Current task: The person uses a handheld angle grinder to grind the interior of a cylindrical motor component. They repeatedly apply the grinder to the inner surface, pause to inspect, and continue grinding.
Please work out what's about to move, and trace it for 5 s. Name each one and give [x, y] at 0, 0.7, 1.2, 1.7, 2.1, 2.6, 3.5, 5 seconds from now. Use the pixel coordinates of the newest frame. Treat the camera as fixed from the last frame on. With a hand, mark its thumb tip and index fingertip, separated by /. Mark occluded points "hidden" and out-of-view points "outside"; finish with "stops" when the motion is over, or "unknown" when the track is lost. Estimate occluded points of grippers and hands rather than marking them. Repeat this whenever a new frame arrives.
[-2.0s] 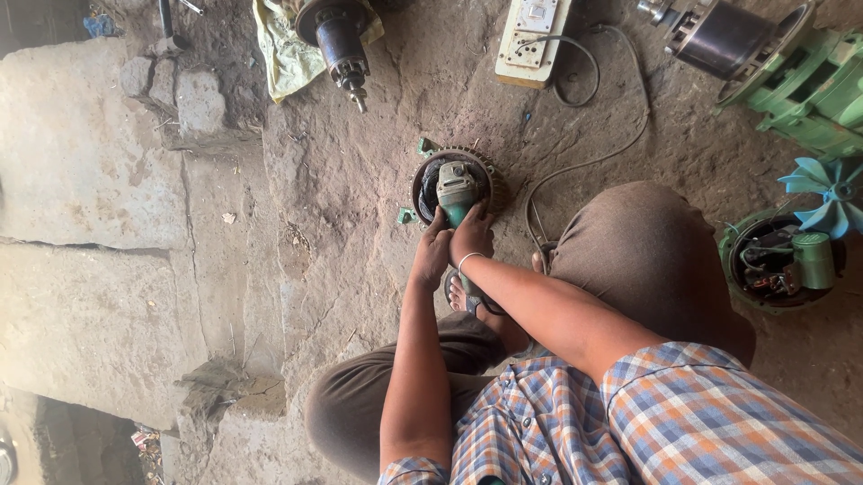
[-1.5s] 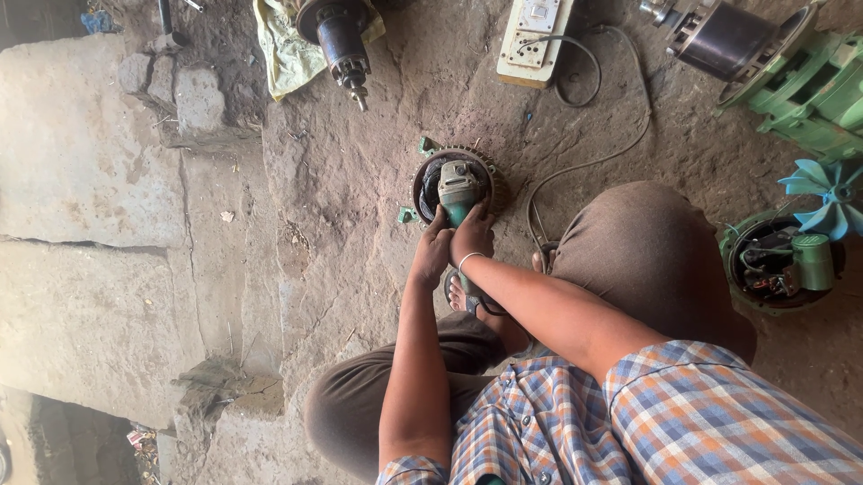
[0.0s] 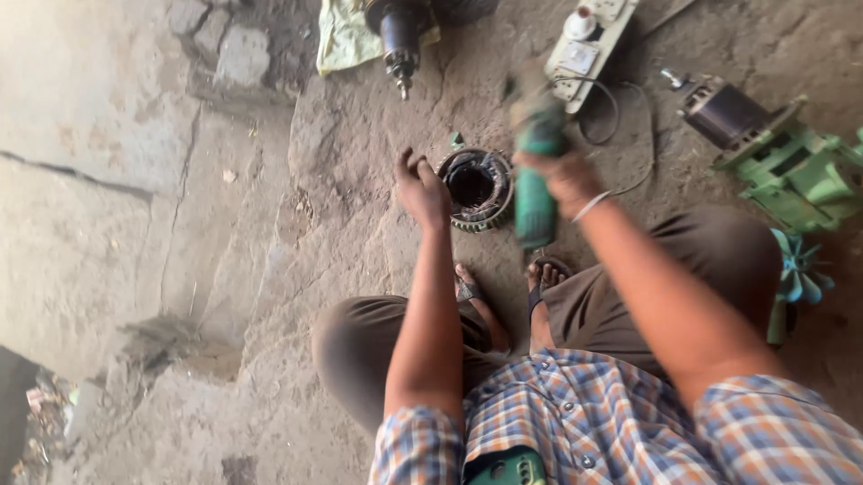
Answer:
green angle grinder: [538, 155] [651, 42] [676, 59] [663, 59] [655, 54] [647, 55] [653, 55] [655, 46]
left hand: [424, 160]/[411, 144] [470, 132]/[469, 130] [407, 189]/[402, 191] [469, 179]/[466, 182] [500, 162]/[473, 160] [462, 169]/[444, 151] [454, 163]/[468, 150] [434, 182]/[425, 183]
right hand: [520, 162]/[524, 142] [619, 54]/[639, 30] [647, 59]/[665, 39] [630, 66]/[654, 40] [629, 59]/[648, 39] [621, 56]/[640, 36] [623, 60]/[644, 33] [634, 51]/[652, 32]

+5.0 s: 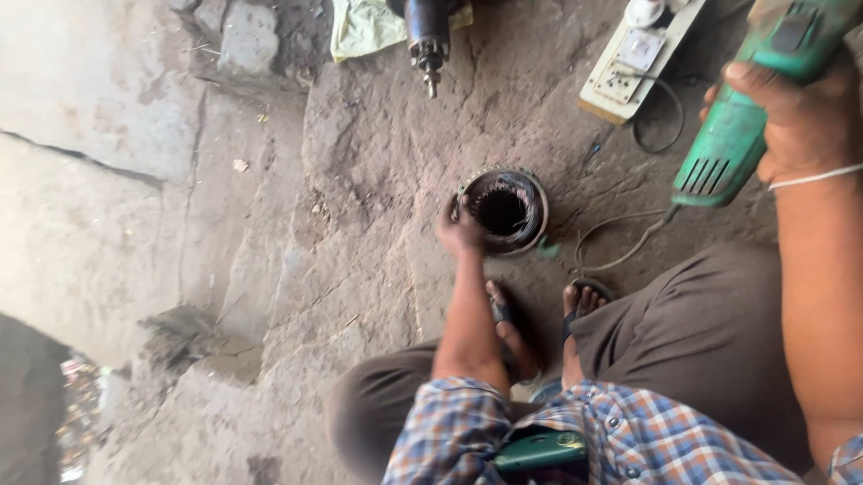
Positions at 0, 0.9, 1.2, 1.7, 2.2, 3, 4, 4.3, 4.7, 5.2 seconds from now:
green angle grinder: [759, 78] [756, 96] [749, 101] [752, 107] [750, 111] [754, 104] [741, 92] [751, 101] [739, 101] [624, 135]
left hand: [464, 193]/[453, 192] [490, 187]/[489, 183] [498, 174]/[491, 174] [492, 227]/[487, 214] [482, 189]/[509, 172] [486, 213]/[493, 197] [468, 213]/[454, 212] [499, 204]/[478, 181] [492, 192]/[477, 187] [481, 196]/[467, 195]
right hand: [731, 82]/[755, 57] [726, 97]/[754, 59] [714, 100]/[742, 69] [719, 102]/[750, 61] [723, 109]/[749, 68] [726, 95]/[751, 72] [725, 80]/[739, 68] [727, 90]/[749, 74] [713, 93]/[738, 68] [588, 162]/[623, 123]

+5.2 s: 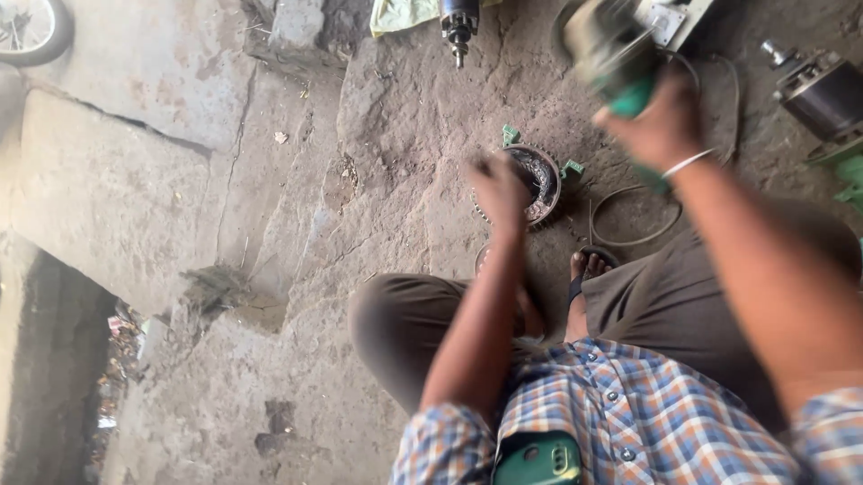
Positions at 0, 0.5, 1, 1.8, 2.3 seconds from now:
green angle grinder: [630, 92] [540, 207] [527, 208] [527, 197] [526, 200]
left hand: [496, 150]/[483, 152] [537, 210]/[527, 207] [524, 211]/[501, 210] [524, 201]/[499, 200] [522, 207]/[498, 199]
right hand: [595, 117]/[630, 81] [547, 213]/[555, 196] [536, 210]/[544, 196] [534, 200]/[542, 188] [532, 208]/[542, 194]

